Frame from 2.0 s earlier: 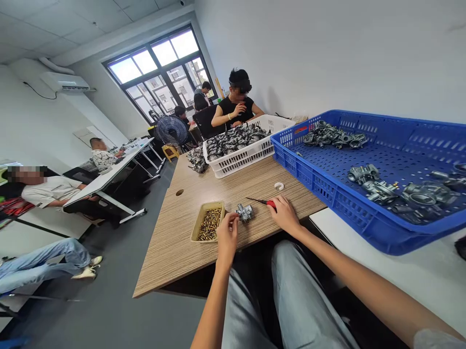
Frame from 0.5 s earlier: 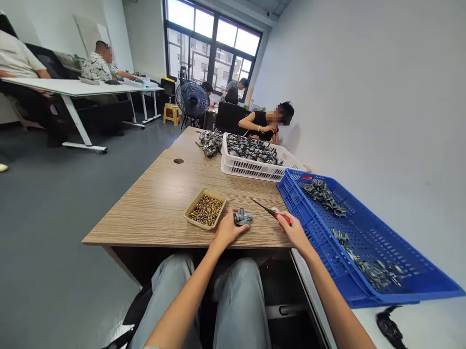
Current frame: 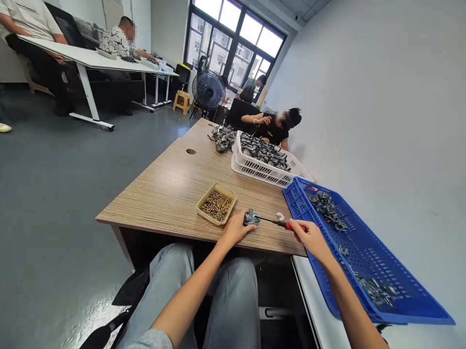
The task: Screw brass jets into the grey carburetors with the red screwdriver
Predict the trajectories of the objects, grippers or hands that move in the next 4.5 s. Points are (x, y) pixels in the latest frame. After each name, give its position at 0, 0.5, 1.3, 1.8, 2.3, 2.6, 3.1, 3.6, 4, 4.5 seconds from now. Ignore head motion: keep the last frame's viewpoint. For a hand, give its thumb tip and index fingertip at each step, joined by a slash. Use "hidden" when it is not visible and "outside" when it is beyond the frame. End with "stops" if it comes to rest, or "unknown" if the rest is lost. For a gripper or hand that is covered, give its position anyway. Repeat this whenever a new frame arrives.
red-handled screwdriver: (282, 224) (282, 218) (282, 223) (279, 225) (276, 222) (270, 213) (265, 210) stops
right hand: (288, 220)/(293, 236) (289, 217)/(284, 221) (287, 222)/(285, 226) (284, 220)/(286, 235) (280, 215)/(281, 229) (270, 205)/(275, 214) (265, 207)/(268, 208) (266, 210)/(269, 207) (269, 212)/(266, 207) (267, 213)/(264, 202)

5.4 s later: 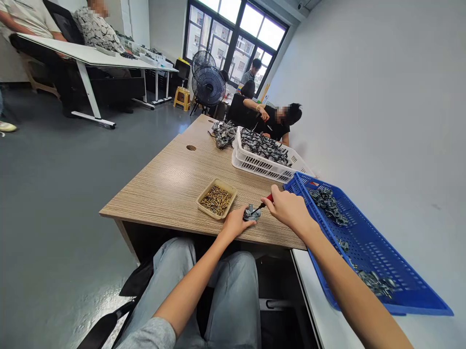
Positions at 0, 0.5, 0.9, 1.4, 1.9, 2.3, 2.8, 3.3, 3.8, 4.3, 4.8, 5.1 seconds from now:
right hand: (264, 198)/(273, 197) (272, 207)/(270, 202) (271, 204)/(272, 197) (269, 197)/(278, 200) (270, 203)/(267, 197) (267, 199)/(268, 196) (265, 193)/(275, 198) (271, 205)/(264, 200) (264, 199)/(271, 196) (266, 201)/(265, 195) (268, 203)/(267, 199) (267, 198)/(274, 198)

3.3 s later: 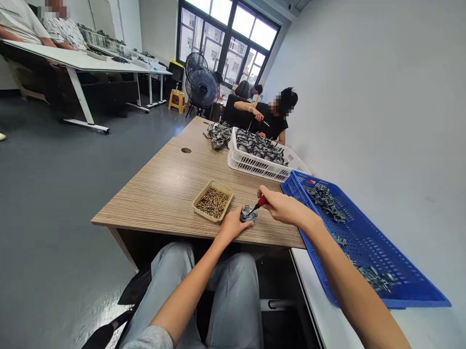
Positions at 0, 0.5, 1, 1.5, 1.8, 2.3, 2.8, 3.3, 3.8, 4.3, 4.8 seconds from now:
red-handled screwdriver: (258, 205) (260, 202) (261, 201) (259, 203) (261, 204) (262, 204) (259, 203) (260, 201) (265, 200) (263, 200) (279, 208)
right hand: (266, 205)/(260, 200) (260, 200)/(266, 197) (261, 201)/(261, 196) (264, 203)/(263, 199) (262, 198)/(270, 198) (269, 205)/(266, 201) (257, 197)/(266, 199) (262, 205)/(260, 202) (265, 202)/(267, 198) (261, 200)/(267, 198) (290, 204)/(286, 211)

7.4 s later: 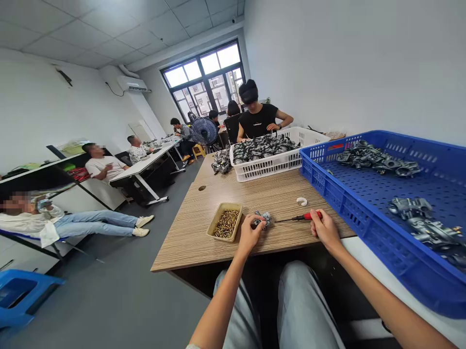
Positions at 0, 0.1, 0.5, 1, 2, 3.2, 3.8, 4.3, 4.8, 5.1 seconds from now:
red-handled screwdriver: (301, 217) (300, 217) (299, 215) (275, 218) (270, 222) (272, 222) (268, 218) (270, 218) (270, 216) (271, 214)
right hand: (310, 209)/(312, 218) (310, 210)/(312, 218) (306, 209)/(310, 215) (286, 221)/(282, 217) (273, 225)/(277, 221) (279, 228)/(278, 224) (276, 222)/(275, 218) (278, 222)/(275, 219) (278, 221)/(277, 217) (277, 217)/(281, 213)

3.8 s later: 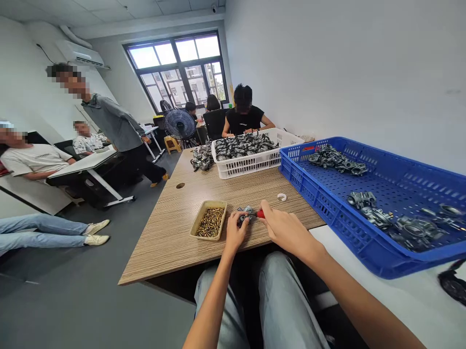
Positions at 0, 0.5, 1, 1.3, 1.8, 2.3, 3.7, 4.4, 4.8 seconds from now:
left hand: (248, 218)/(249, 215) (245, 217)/(249, 215) (244, 216)/(249, 215) (244, 217)/(249, 215) (244, 217)/(249, 214) (244, 218)/(247, 213) (244, 219)/(239, 206) stops

